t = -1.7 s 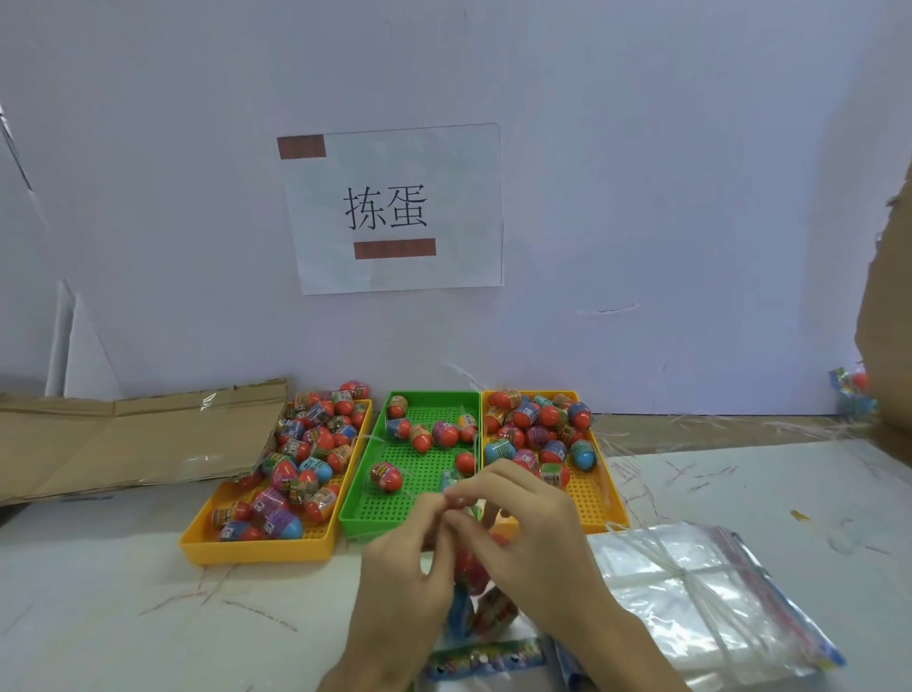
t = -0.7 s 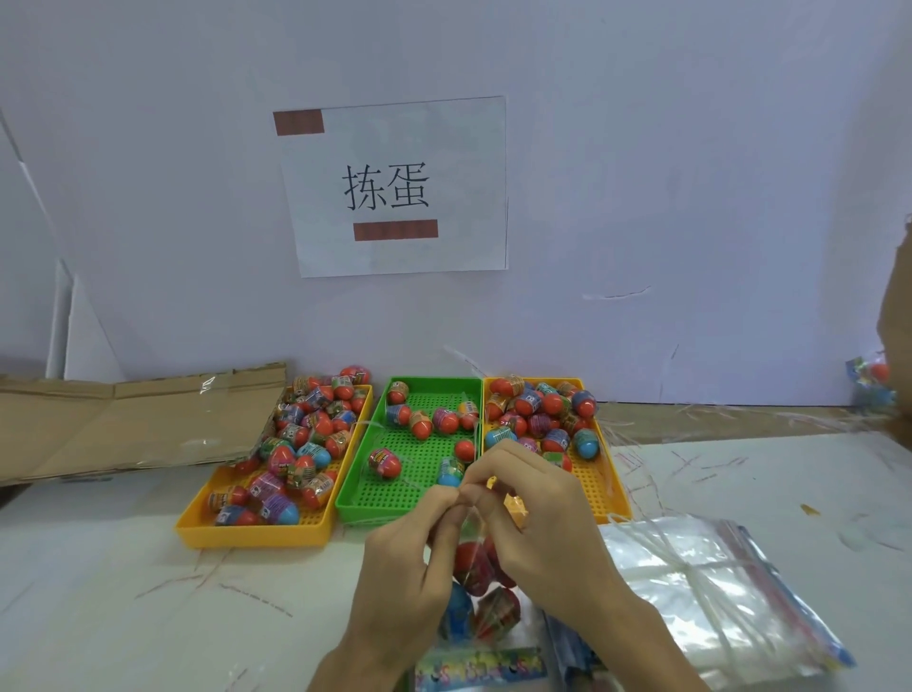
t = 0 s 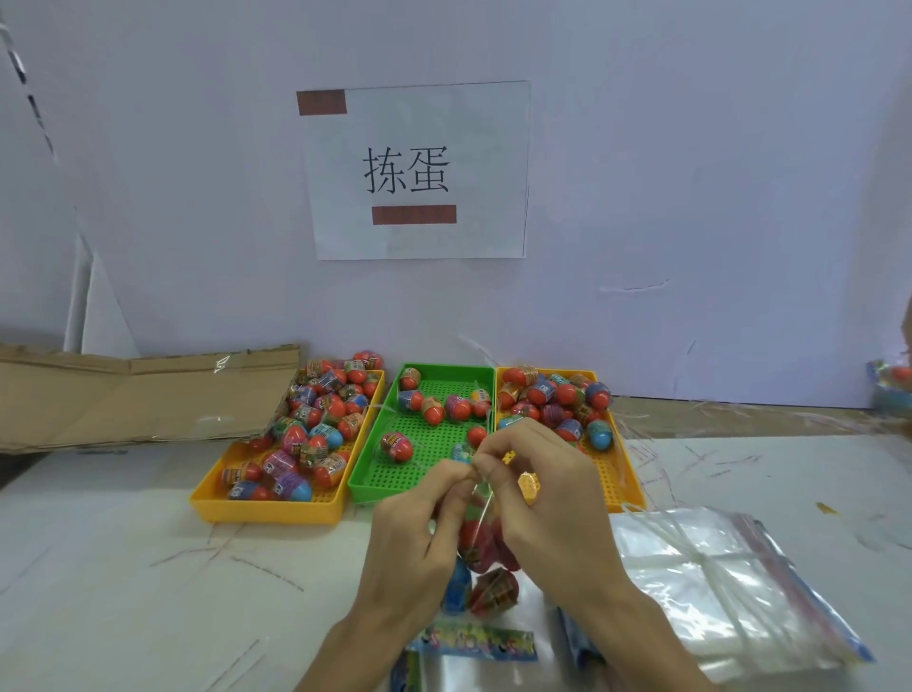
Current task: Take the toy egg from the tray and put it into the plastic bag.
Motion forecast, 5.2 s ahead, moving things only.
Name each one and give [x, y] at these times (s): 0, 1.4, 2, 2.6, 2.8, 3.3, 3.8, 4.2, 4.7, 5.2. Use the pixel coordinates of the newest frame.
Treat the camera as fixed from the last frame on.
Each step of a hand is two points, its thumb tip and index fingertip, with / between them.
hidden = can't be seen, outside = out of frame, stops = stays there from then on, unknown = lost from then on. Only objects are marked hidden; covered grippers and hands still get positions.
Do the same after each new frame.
clear plastic bag of toy eggs with colorful header: [480, 564] [440, 527] [451, 536] [454, 541] [454, 542] [457, 542] [493, 507] [488, 505] [484, 501] [478, 508]
left hand: [470, 478]/[488, 482] [396, 447]/[416, 452] [415, 455]/[429, 459] [421, 460]/[437, 461] [424, 461]/[439, 460] [423, 459]/[439, 459] [445, 447]/[439, 433] [449, 468]/[452, 464] [438, 457]/[464, 437] [457, 459]/[473, 441]
right hand: [481, 457]/[476, 464] [655, 430]/[642, 437] [730, 465]/[710, 395] [741, 458]/[725, 380] [721, 440]/[715, 391] [541, 456]/[545, 409] [522, 446]/[523, 454] [514, 443]/[513, 452] [514, 434]/[512, 444] [508, 446]/[501, 448]

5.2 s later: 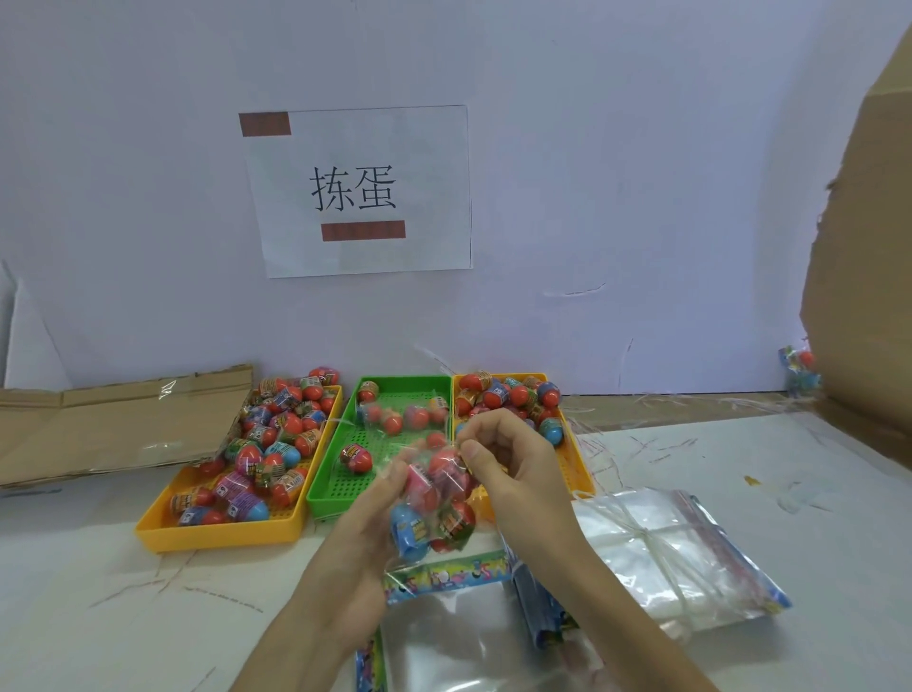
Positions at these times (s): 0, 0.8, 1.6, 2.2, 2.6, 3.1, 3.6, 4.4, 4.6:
clear plastic bag of toy eggs with colorful header: [435, 505] [435, 511] [438, 517] [427, 519] [418, 522] [421, 528] [410, 497] [397, 505] [401, 504]
left hand: [412, 459]/[427, 442] [412, 489]/[433, 453] [420, 484]/[440, 455] [407, 478]/[422, 454] [403, 478]/[410, 460] [416, 517]/[390, 511] [392, 489]/[375, 513] [378, 507]/[350, 518] [384, 527]/[354, 517]
right hand: [462, 444]/[454, 446] [458, 440]/[434, 439] [457, 445]/[441, 439] [440, 461]/[425, 445] [447, 479]/[432, 500] [450, 507]/[429, 520] [434, 460]/[449, 482] [426, 494]/[467, 525] [429, 494]/[476, 513]

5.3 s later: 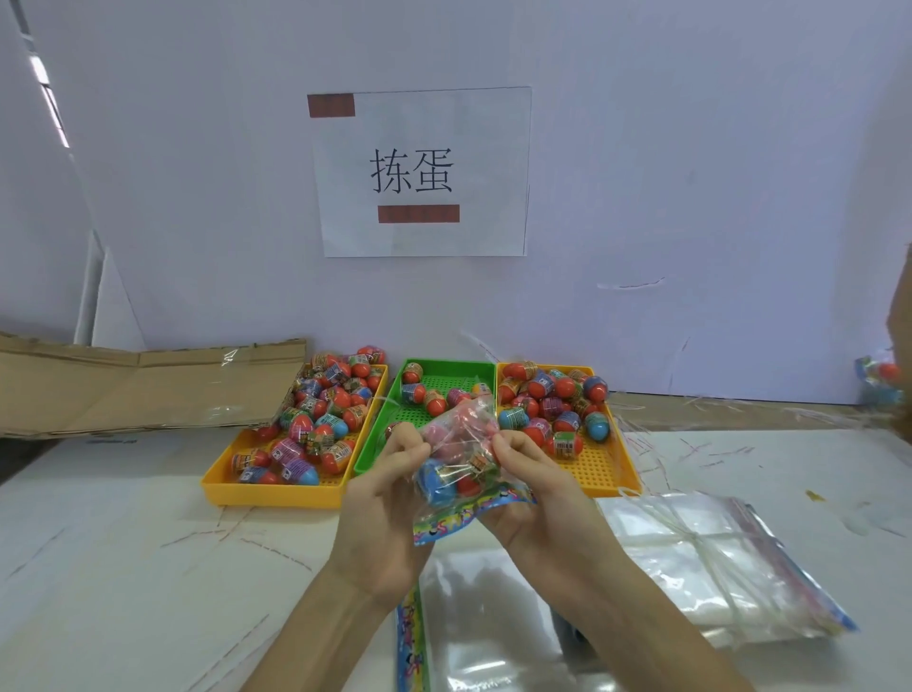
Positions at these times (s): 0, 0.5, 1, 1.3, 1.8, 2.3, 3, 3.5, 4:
clear plastic bag of toy eggs with colorful header: [462, 468] [479, 465] [479, 463] [475, 466] [474, 499] [473, 493] [474, 488] [486, 485] [469, 499]
left hand: [436, 447]/[424, 465] [448, 447]/[472, 411] [453, 461]/[450, 394] [469, 479]/[482, 432] [464, 457]/[474, 441] [465, 460]/[457, 462] [469, 460]/[455, 460] [492, 460]/[495, 428] [452, 435]/[478, 447]
right hand: [487, 439]/[480, 440] [507, 445]/[500, 428] [521, 451]/[512, 436] [487, 445]/[515, 373] [483, 448]/[474, 436] [485, 450]/[491, 453] [505, 440]/[500, 445] [523, 434]/[511, 417] [507, 452]/[510, 453]

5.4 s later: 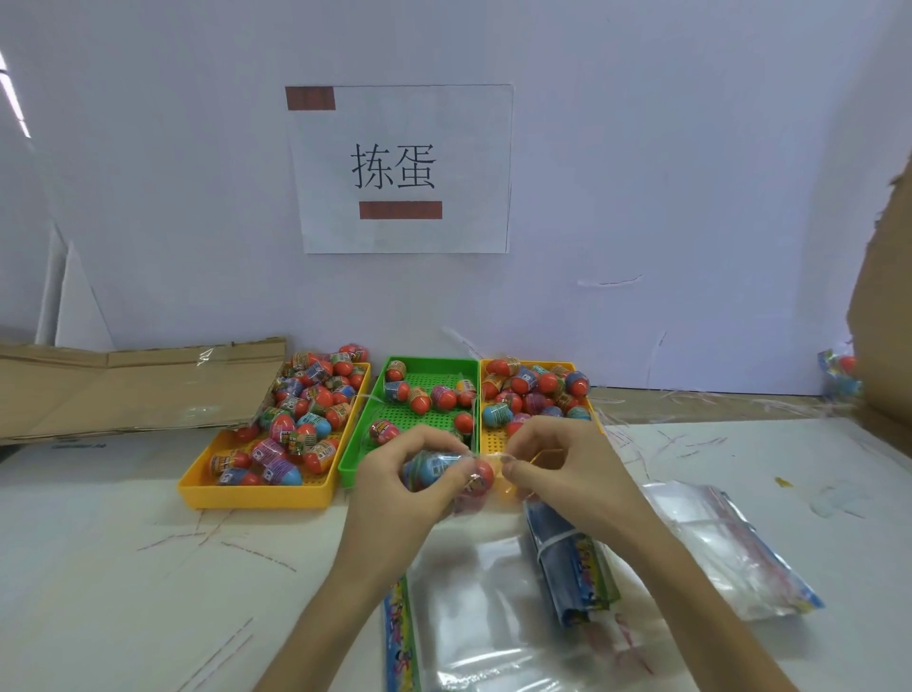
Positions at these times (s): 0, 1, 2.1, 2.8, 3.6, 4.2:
clear plastic bag of toy eggs with colorful header: [453, 478] [460, 506] [463, 494] [464, 473] [446, 480] [468, 446]
left hand: [472, 462]/[468, 454] [460, 459]/[451, 459] [470, 467]/[489, 448] [449, 453]/[471, 440] [429, 436]/[431, 465] [441, 437]/[446, 455]
right hand: [502, 464]/[503, 466] [471, 462]/[472, 456] [465, 468]/[453, 463] [480, 453]/[483, 426] [462, 479]/[450, 478] [460, 456]/[464, 420]

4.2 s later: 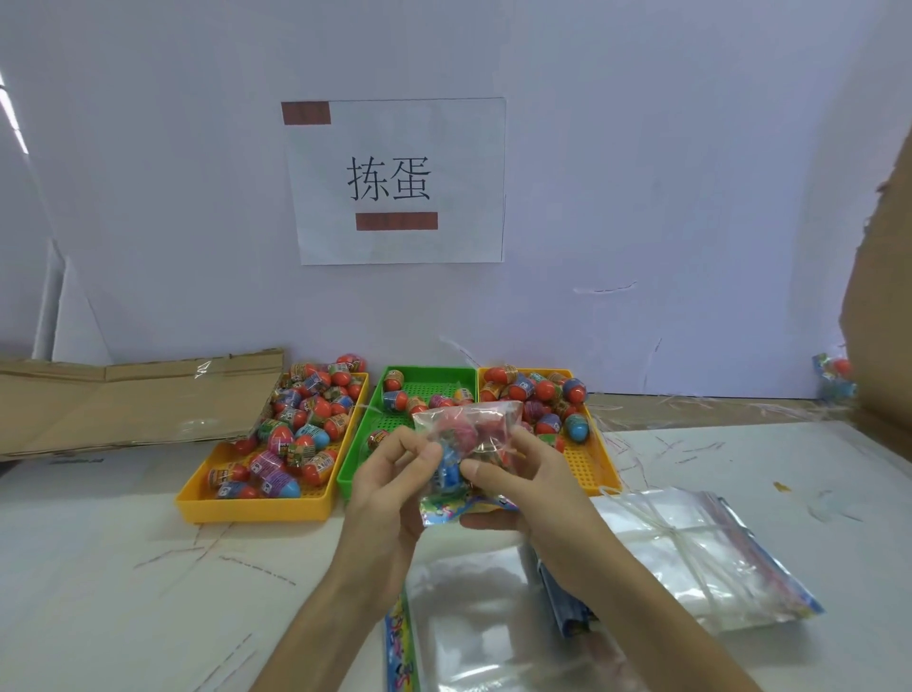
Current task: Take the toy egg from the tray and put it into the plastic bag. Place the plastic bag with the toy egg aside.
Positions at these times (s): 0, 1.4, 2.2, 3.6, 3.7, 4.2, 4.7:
pile of red and blue toy eggs: [534, 404] [534, 404] [534, 404] [534, 404] [534, 404] [534, 404] [522, 418]
left hand: [439, 448]/[445, 465] [425, 449]/[450, 430] [443, 416]/[437, 423] [370, 451]/[402, 448] [387, 448]/[409, 453] [412, 446]/[431, 458] [420, 450]/[437, 466]
right hand: [458, 466]/[462, 430] [497, 434]/[460, 441] [486, 436]/[448, 447] [659, 372]/[638, 371] [637, 364]/[614, 365] [517, 428]/[513, 396] [477, 388]/[486, 371]

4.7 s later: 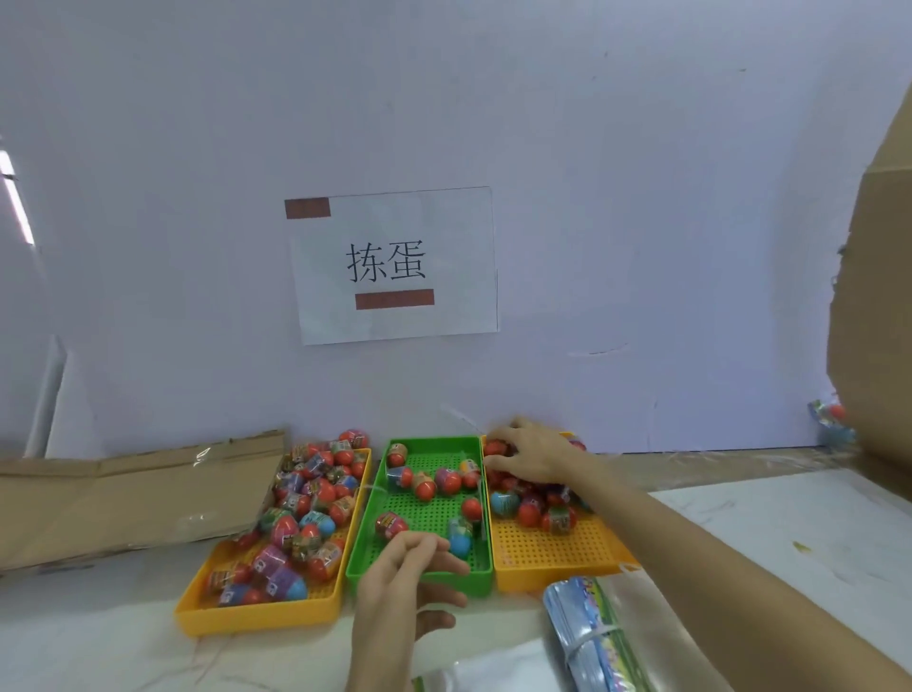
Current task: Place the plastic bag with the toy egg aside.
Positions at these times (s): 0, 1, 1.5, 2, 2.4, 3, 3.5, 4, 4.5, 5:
pile of red and blue toy eggs: [530, 488] [553, 523] [520, 493] stops
right hand: [483, 458]/[489, 439] [520, 462]/[519, 466] [421, 427]/[421, 416] unknown

